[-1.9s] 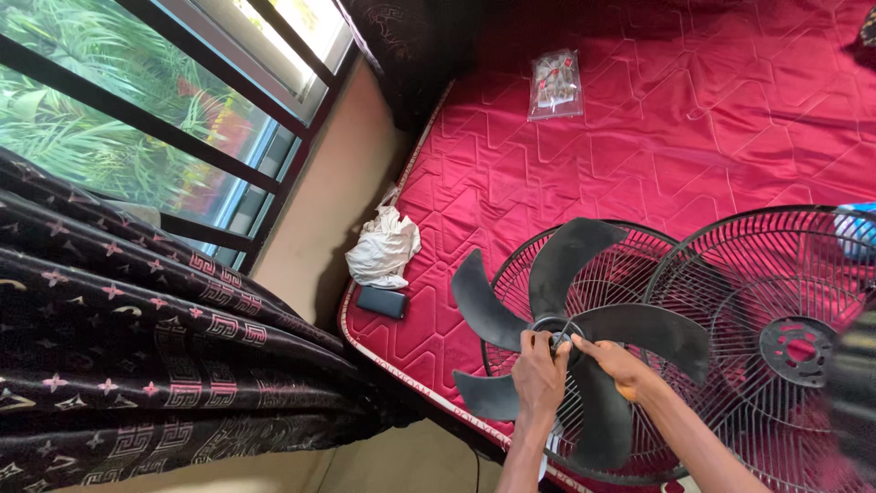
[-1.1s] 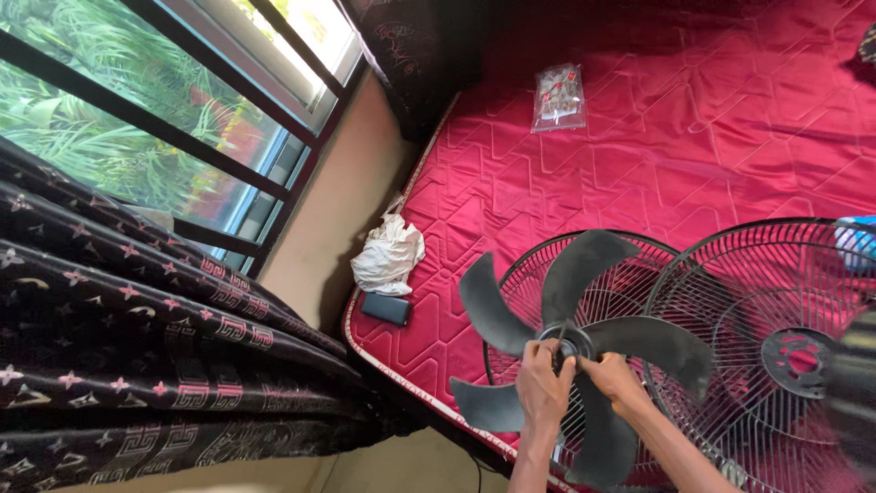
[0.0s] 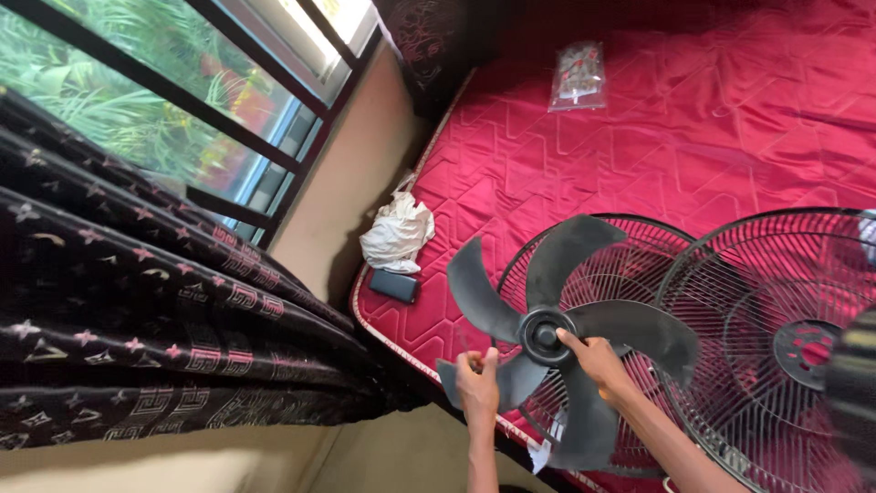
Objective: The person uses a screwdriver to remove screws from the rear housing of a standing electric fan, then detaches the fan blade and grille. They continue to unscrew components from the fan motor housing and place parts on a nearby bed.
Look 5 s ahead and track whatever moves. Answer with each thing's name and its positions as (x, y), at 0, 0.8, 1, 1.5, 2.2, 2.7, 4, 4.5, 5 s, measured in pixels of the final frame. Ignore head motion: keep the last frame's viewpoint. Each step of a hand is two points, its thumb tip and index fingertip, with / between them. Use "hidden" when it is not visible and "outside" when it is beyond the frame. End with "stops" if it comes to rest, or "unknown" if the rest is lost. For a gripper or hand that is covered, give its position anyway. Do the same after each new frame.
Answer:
black five-blade fan propeller: (546, 336) (493, 310) (485, 309) (490, 337) (502, 336) (511, 330) (532, 346) (506, 353) (505, 348)
red-handled screwdriver: (478, 364) (472, 363) (469, 367) (470, 397) (479, 394) (486, 387) (501, 400) (482, 413) (482, 409)
left hand: (493, 351)/(484, 359) (464, 330)/(471, 337) (458, 333)/(464, 338) (461, 362)/(467, 367) (470, 354)/(479, 363) (480, 348)/(488, 358) (498, 360)/(503, 368) (475, 374)/(483, 384) (475, 371)/(481, 380)
right hand: (561, 333)/(558, 352) (584, 347)/(601, 329) (588, 368)/(622, 325) (618, 352)/(666, 325) (608, 375)/(630, 345) (633, 373)/(632, 365) (615, 374)/(623, 342) (585, 354)/(598, 317) (613, 325)/(605, 316)

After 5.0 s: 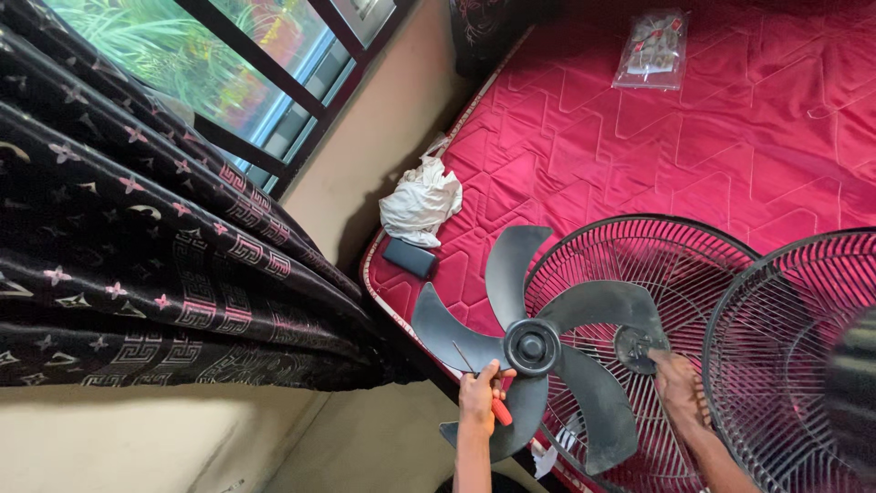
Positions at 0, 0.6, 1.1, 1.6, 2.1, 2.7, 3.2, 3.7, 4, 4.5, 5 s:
black five-blade fan propeller: (531, 346) (548, 346) (555, 339) (552, 339) (568, 347) (615, 400) stops
red-handled screwdriver: (495, 404) (509, 399) (516, 393) (515, 391) (518, 397) (607, 444) outside outside outside outside outside
left hand: (495, 363)/(499, 374) (511, 357)/(517, 372) (517, 352)/(520, 364) (518, 349)/(521, 366) (538, 362)/(536, 379) (638, 442)/(625, 430) outside outside outside outside outside
right hand: (652, 342)/(645, 331) (649, 353)/(649, 349) (660, 359)/(660, 352) (642, 348)/(642, 344) (648, 354)/(640, 351) (639, 392)/(618, 402) (659, 487)/outside outside outside outside outside

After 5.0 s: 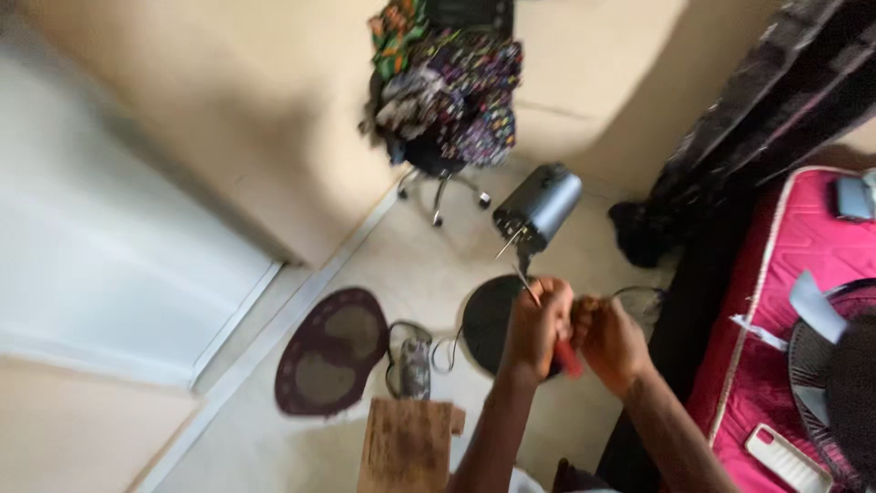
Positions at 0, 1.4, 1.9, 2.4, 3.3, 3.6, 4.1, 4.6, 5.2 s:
red-handled screwdriver: (556, 338) (463, 220) (472, 204) (460, 171) (452, 181) (474, 209) (498, 218) (493, 221) (479, 203)
standing fan with grey motor housing: (538, 208) (538, 208) (538, 208) (538, 208) (538, 208) (549, 213) (557, 226) (550, 215) (546, 195)
left hand: (566, 289)/(565, 294) (476, 229)/(468, 213) (480, 209)/(473, 212) (468, 171)/(467, 178) (461, 166)/(466, 168) (486, 198)/(486, 206) (512, 217)/(508, 228) (507, 217)/(507, 223) (502, 201)/(498, 200)
right hand: (603, 293)/(583, 305) (500, 231)/(480, 231) (494, 212)/(478, 221) (495, 190)/(481, 198) (475, 184)/(492, 152) (494, 241)/(498, 209) (529, 244)/(527, 217) (532, 229)/(524, 211) (530, 207)/(524, 186)

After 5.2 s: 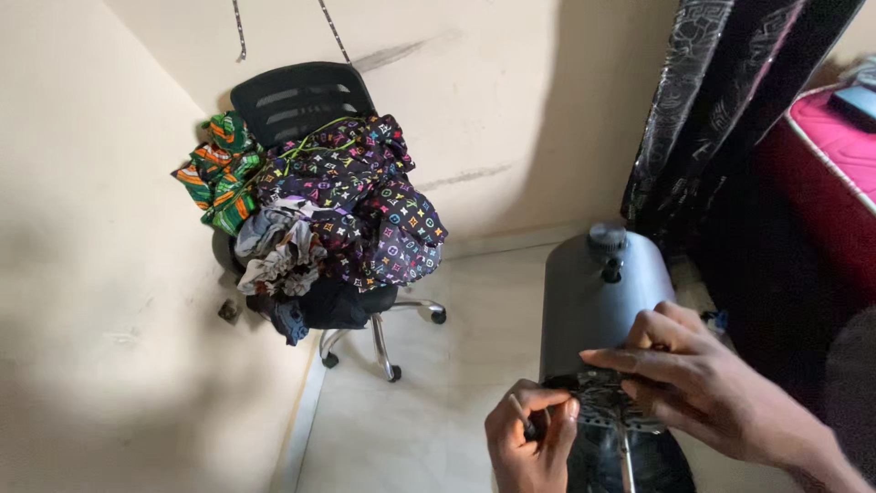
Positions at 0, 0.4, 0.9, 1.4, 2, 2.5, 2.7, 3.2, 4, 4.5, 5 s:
red-handled screwdriver: (527, 425) (524, 453) (513, 409) (539, 401) (557, 410) (561, 400) (564, 407) (559, 394) (571, 397) (568, 393) (564, 382)
standing fan with grey motor housing: (606, 318) (600, 316) (591, 301) (608, 283) (596, 290) (593, 299) (595, 295) stops
left hand: (569, 402)/(560, 405) (567, 430)/(561, 433) (553, 412)/(551, 405) (557, 412)/(555, 403) (570, 424)/(568, 412) (567, 416)/(564, 402) (569, 420)/(565, 406) (570, 408)/(567, 400) (579, 418)/(577, 405) (574, 410)/(574, 396) (577, 396)/(565, 381)
right hand: (632, 398)/(594, 355) (643, 405)/(602, 360) (587, 384)/(587, 355) (582, 363)/(585, 323) (599, 389)/(579, 348) (583, 400)/(578, 360) (586, 393)/(583, 354) (585, 399)/(577, 365) (590, 400)/(576, 365) (581, 399)/(574, 367) (579, 395)/(577, 361)

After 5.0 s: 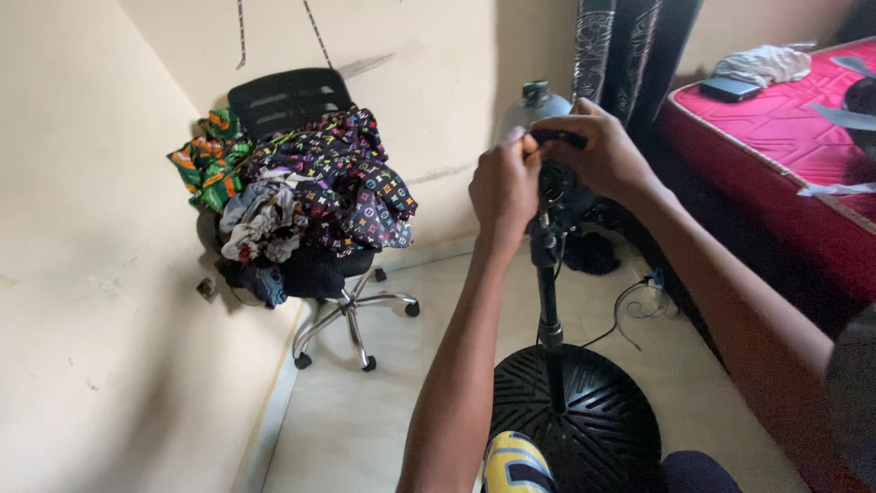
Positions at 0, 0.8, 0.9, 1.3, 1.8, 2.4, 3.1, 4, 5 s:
red-handled screwdriver: (527, 142) (513, 137) (512, 139) (509, 150) (512, 143) (512, 138) (508, 139) (534, 286) (525, 209)
standing fan with grey motor housing: (541, 140) (542, 138) (542, 149) (544, 159) (546, 152) (525, 137) (531, 143) (520, 164) (526, 160)
left hand: (539, 149)/(528, 145) (533, 144)/(521, 147) (531, 144)/(524, 149) (527, 151)/(524, 152) (529, 143)/(524, 148) (532, 144)/(526, 149) (531, 142)/(525, 155) (539, 237)/(541, 234) (532, 221)/(520, 183)
right hand: (540, 152)/(535, 123) (540, 149)/(536, 126) (545, 139)/(538, 123) (568, 136)/(569, 137) (556, 130)/(556, 122) (548, 133)/(539, 114) (536, 152)/(530, 131) (532, 158)/(532, 140) (534, 157)/(534, 138)

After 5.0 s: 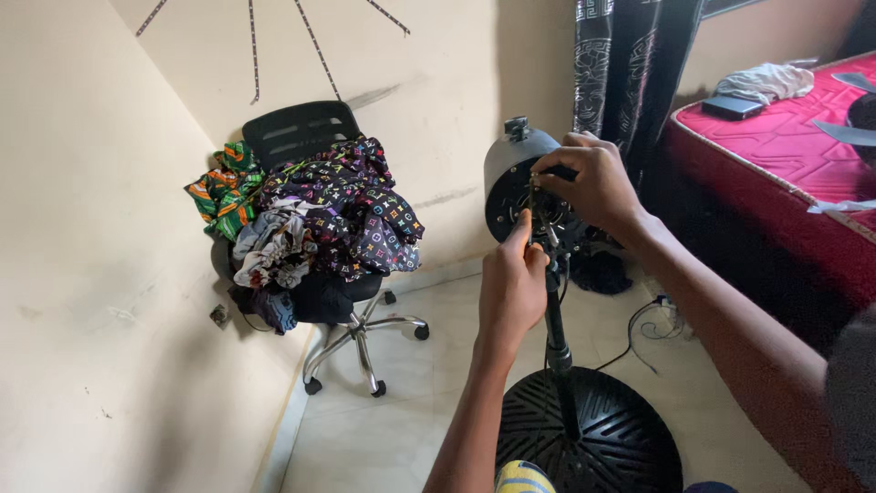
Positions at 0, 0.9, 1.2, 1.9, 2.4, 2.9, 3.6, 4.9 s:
red-handled screwdriver: (530, 236) (528, 224) (528, 221) (533, 223) (527, 221) (527, 208) (519, 200) (500, 235)
left hand: (537, 248)/(524, 209) (535, 249)/(523, 209) (533, 247)/(522, 211) (540, 252)/(527, 213) (535, 250)/(521, 213) (530, 239)/(523, 219) (527, 219)/(520, 228) (509, 244)/(492, 244)
right hand: (537, 183)/(537, 164) (537, 185)/(537, 167) (537, 187)/(537, 169) (535, 189)/(535, 170) (533, 189)/(531, 170) (533, 188)/(534, 171) (525, 196)/(526, 177) (533, 189)/(533, 174)

